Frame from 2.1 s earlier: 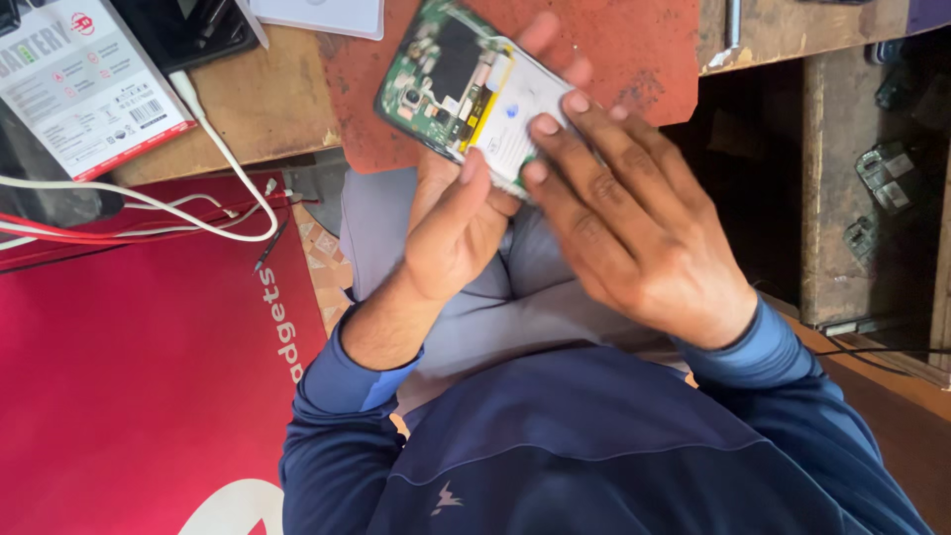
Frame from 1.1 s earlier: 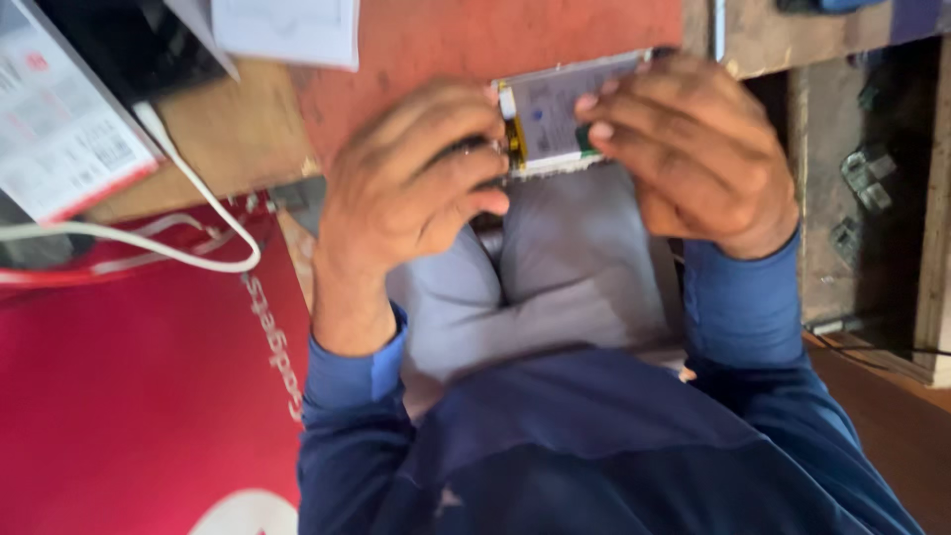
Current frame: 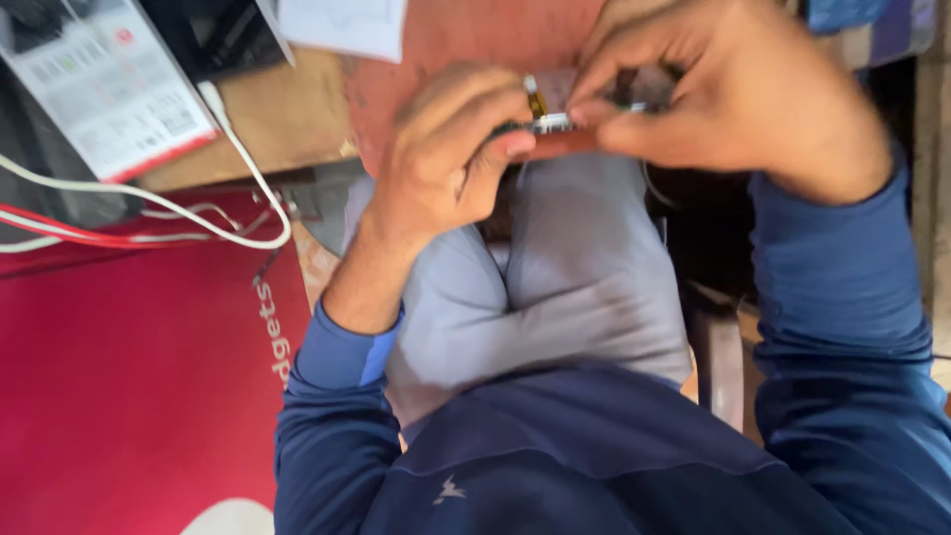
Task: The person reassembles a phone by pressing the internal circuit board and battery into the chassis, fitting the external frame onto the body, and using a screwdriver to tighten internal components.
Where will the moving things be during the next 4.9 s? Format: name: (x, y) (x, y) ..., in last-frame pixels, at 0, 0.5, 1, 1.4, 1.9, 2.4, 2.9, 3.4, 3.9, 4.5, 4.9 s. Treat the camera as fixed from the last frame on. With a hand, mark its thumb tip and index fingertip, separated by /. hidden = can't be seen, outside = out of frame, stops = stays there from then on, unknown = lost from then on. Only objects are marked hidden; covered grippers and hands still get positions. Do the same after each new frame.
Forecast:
black Oppo smartphone with open back: (562, 122) (552, 121) (543, 113) (544, 110) (545, 107) (545, 104) (545, 101) (542, 99) (545, 101) stops
left hand: (538, 139)/(518, 105) (527, 130)/(510, 109) (524, 124)/(504, 107) (522, 121)/(502, 105) (480, 104)/(474, 56) (498, 109)/(498, 67) (520, 97)/(497, 90) (520, 99)/(497, 92) (525, 101)/(502, 94) stops
right hand: (601, 126)/(586, 101) (591, 129)/(581, 105) (571, 122)/(572, 92) (582, 108)/(570, 92) (379, 161)/outside (408, 107)/(358, 32) (585, 97)/(578, 76) (573, 107)/(583, 83) (576, 105)/(582, 84) (588, 98)/(584, 86) (591, 100)/(593, 83)

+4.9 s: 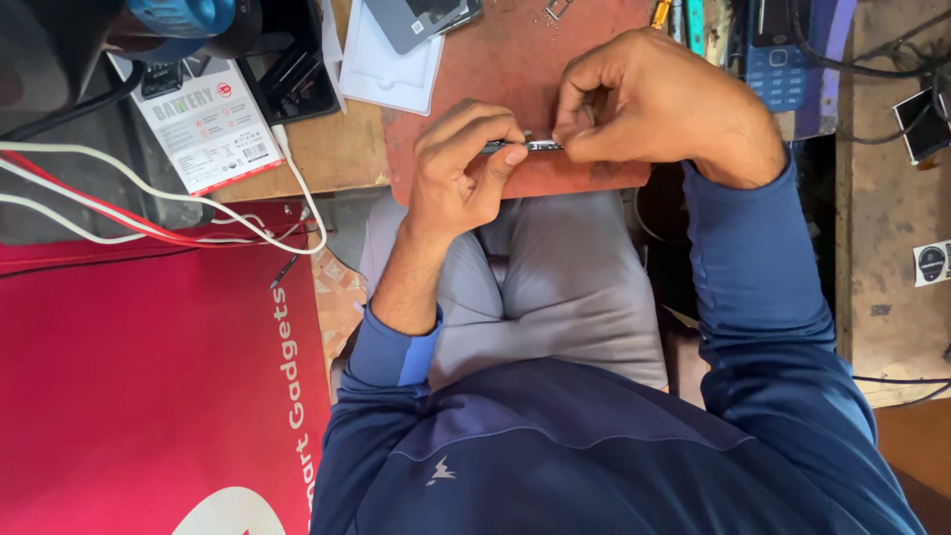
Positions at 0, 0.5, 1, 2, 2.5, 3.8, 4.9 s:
black Oppo smartphone with open back: (545, 144) (545, 144) (546, 144) (548, 141) (547, 141) (554, 137) (542, 70)
left hand: (529, 145)/(511, 138) (530, 143)/(514, 135) (530, 142)/(516, 135) (529, 140)/(515, 134) (530, 139)/(515, 134) (521, 139)/(513, 131) (494, 74)/(482, 17)
right hand: (577, 148)/(580, 136) (576, 151)/(583, 134) (573, 149)/(582, 130) (577, 150)/(586, 132) (575, 150)/(584, 132) (590, 165)/(586, 118) (549, 95)/(557, 65)

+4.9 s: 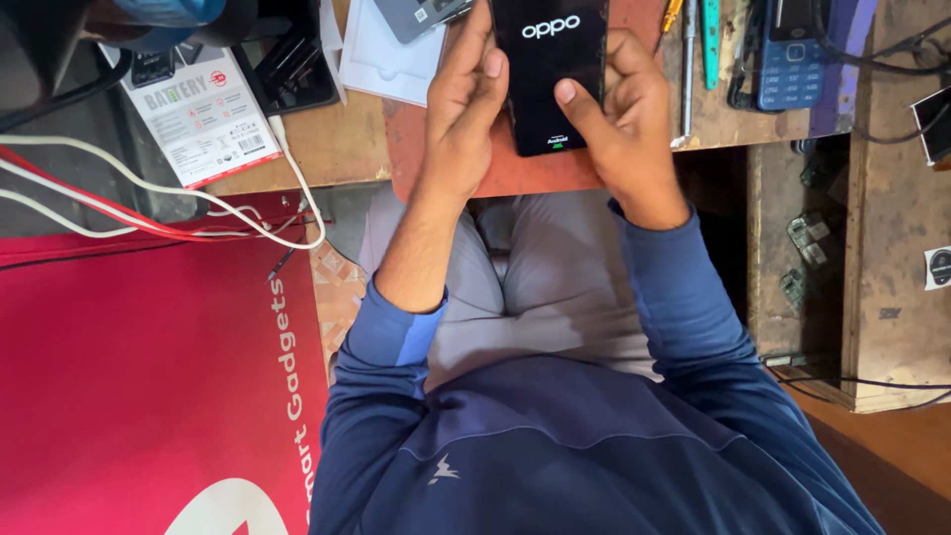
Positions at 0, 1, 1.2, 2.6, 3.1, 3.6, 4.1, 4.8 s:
black Oppo smartphone with open back: (551, 53) (559, 64) (560, 65) (558, 59) (559, 59) (559, 76) (557, 83) (561, 84)
left hand: (501, 57)/outside (534, 94)/(527, 24) (531, 95)/(527, 20) (531, 92)/(522, 11) (532, 90)/(521, 10) (532, 94)/(523, 28) stops
right hand: (558, 80)/(567, 48) (561, 105)/(562, 58) (565, 107)/(561, 57) (564, 105)/(559, 54) (566, 103)/(561, 52) (565, 107)/(561, 60) (565, 106)/(560, 68) (572, 109)/(567, 55)

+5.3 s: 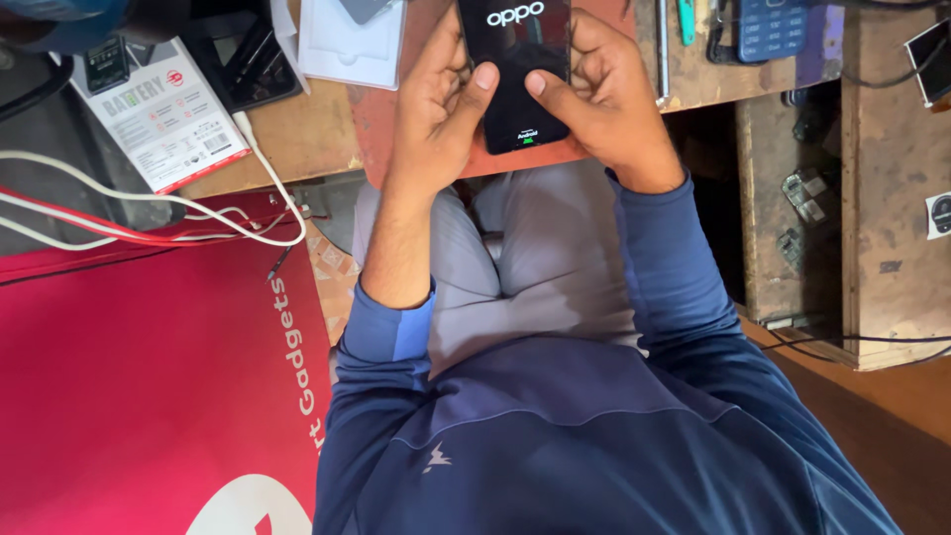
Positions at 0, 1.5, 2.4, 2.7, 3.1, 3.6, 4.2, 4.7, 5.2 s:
left hand: (496, 68)/outside (474, 56)/outside (491, 62)/outside stops

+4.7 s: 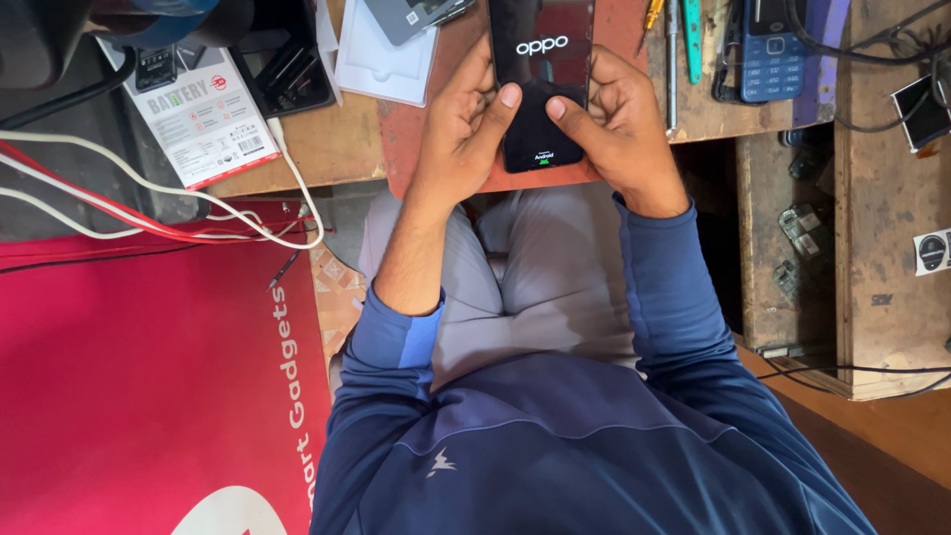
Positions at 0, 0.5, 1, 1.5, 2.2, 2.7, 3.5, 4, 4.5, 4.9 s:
right hand: (551, 105)/(543, 57) (549, 105)/(544, 59) (550, 104)/(543, 56) (549, 104)/(541, 55) (541, 106)/(542, 56) (531, 119)/(536, 60) (557, 83)/(544, 55) (553, 96)/(543, 60) (578, 66)/(548, 53) (543, 103)/(543, 57)

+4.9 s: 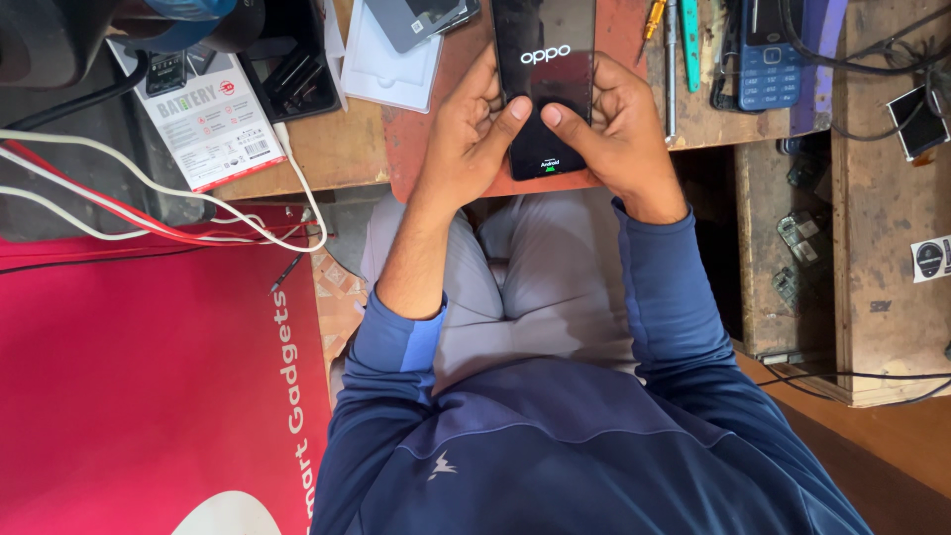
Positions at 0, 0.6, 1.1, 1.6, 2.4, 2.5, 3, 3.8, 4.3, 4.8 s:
right hand: (546, 112)/(547, 67) (554, 100)/(542, 67) (553, 99)/(545, 67) (551, 101)/(543, 64) (550, 101)/(541, 66) (550, 97)/(542, 64) stops

